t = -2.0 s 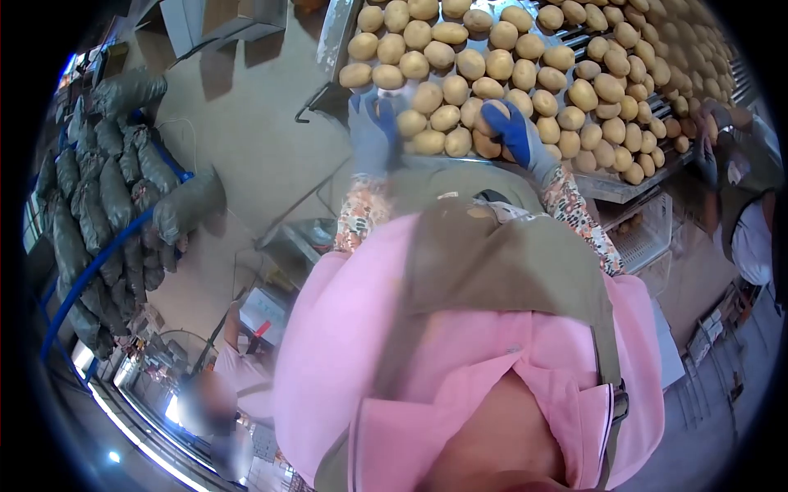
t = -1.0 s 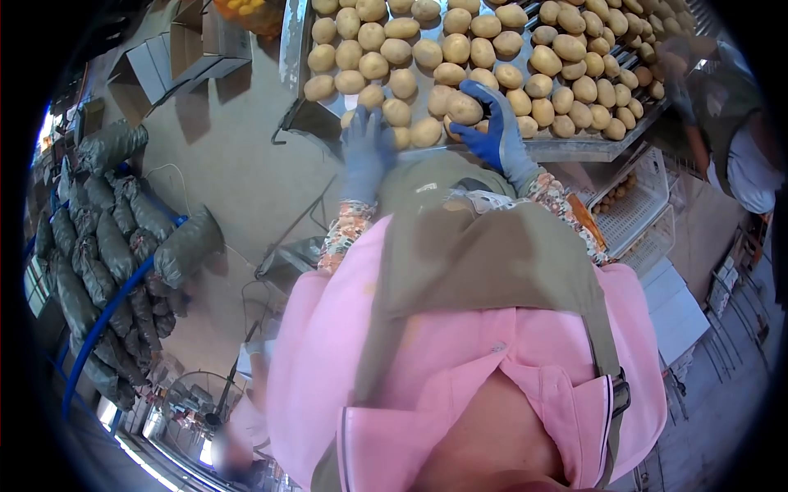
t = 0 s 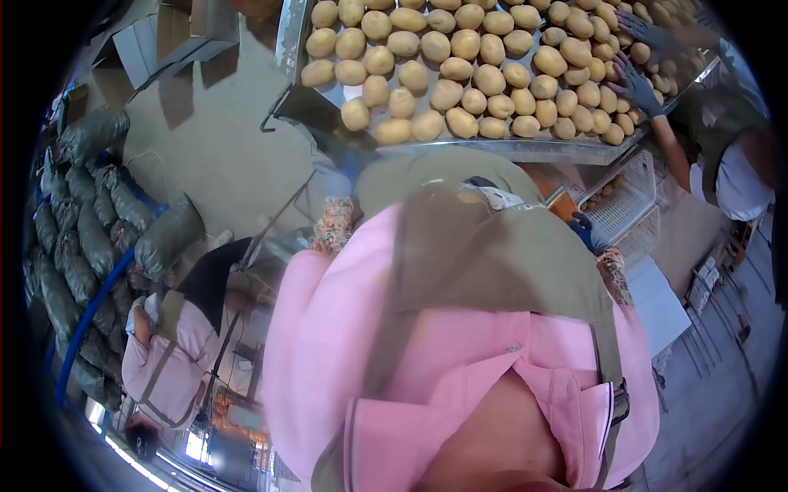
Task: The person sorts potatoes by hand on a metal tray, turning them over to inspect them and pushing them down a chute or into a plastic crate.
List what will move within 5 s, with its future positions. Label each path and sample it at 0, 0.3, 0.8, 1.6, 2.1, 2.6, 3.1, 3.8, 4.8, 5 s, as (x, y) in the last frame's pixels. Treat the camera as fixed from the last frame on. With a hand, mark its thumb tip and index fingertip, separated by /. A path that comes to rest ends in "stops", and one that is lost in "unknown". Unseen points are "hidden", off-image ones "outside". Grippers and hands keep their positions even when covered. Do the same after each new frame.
large yellow potato: hidden hidden hidden hidden hidden hidden (497, 82) (494, 124) (500, 102) (498, 106)
left hand: (348, 154)/(312, 162) (341, 156)/(328, 168) (324, 170)/(328, 178) (326, 174)/(329, 183) outside outside (508, 98)/(491, 59) (478, 96)/(481, 93) (512, 137)/(502, 72) (507, 142)/(499, 79)
right hand: (572, 215)/(571, 207) (533, 135)/(528, 118) (403, 121)/(384, 104) (445, 86)/(431, 77) (444, 54)/(439, 24) (459, 91)/(452, 66) (508, 74)/(475, 63) (524, 110)/(488, 95) (515, 97)/(486, 81) (512, 107)/(483, 86)

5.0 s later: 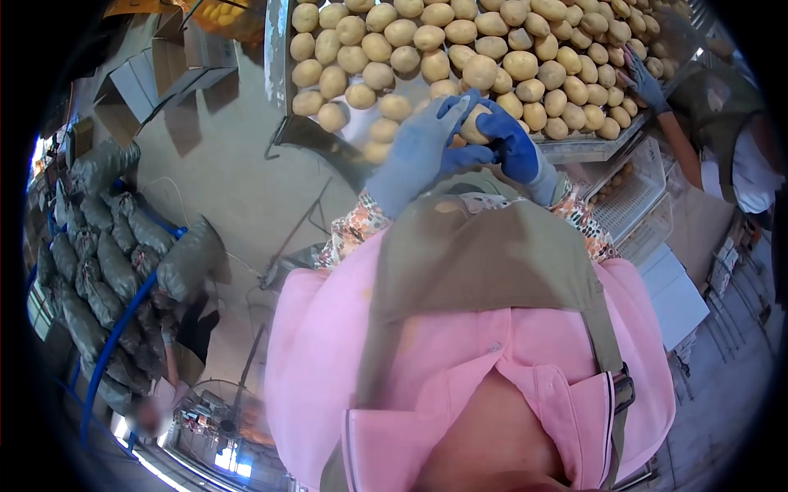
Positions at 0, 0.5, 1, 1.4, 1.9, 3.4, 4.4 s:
large yellow potato: (475, 123) (470, 139) (465, 144) (454, 128) hidden hidden hidden
left hand: (486, 159)/(472, 96) (481, 168)/(470, 113) (476, 171)/(465, 115) (464, 156)/(452, 108) (350, 150)/(333, 133) (335, 172)/(297, 189) (348, 201)/(351, 208)
right hand: (487, 123)/(460, 103) (487, 137)/(457, 119) (484, 173)/(476, 136) (469, 130)/(449, 109) (441, 152)/(425, 137) (417, 155)/(405, 138) (479, 133)/(471, 110)

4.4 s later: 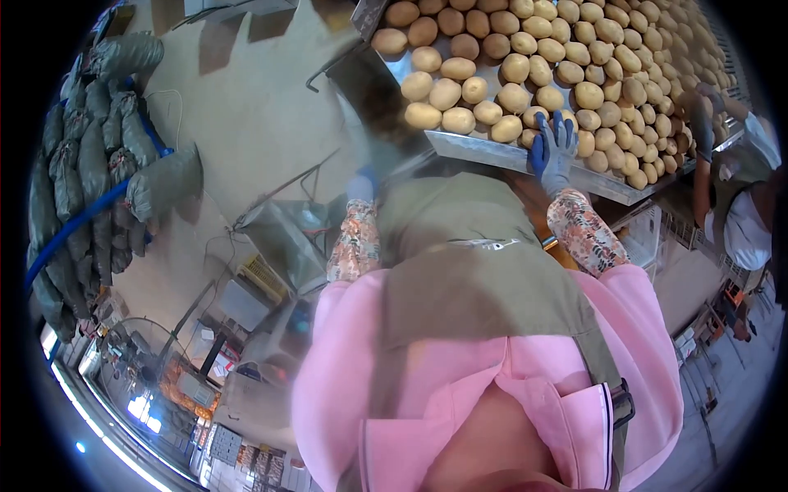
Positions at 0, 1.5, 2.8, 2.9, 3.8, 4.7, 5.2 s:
left hand: (370, 164)/(367, 174) (386, 92)/(382, 87) (444, 51)/(430, 23) (445, 46)/(435, 21) (420, 92)/(408, 70) (431, 86)/(421, 57) (456, 89)/(456, 63)
right hand: (536, 138)/(538, 115) (496, 119)/(494, 94) (465, 132)/(454, 111) (462, 127)/(442, 117) (542, 103)/(541, 84) (518, 108)/(512, 91) (547, 150)/(541, 124)

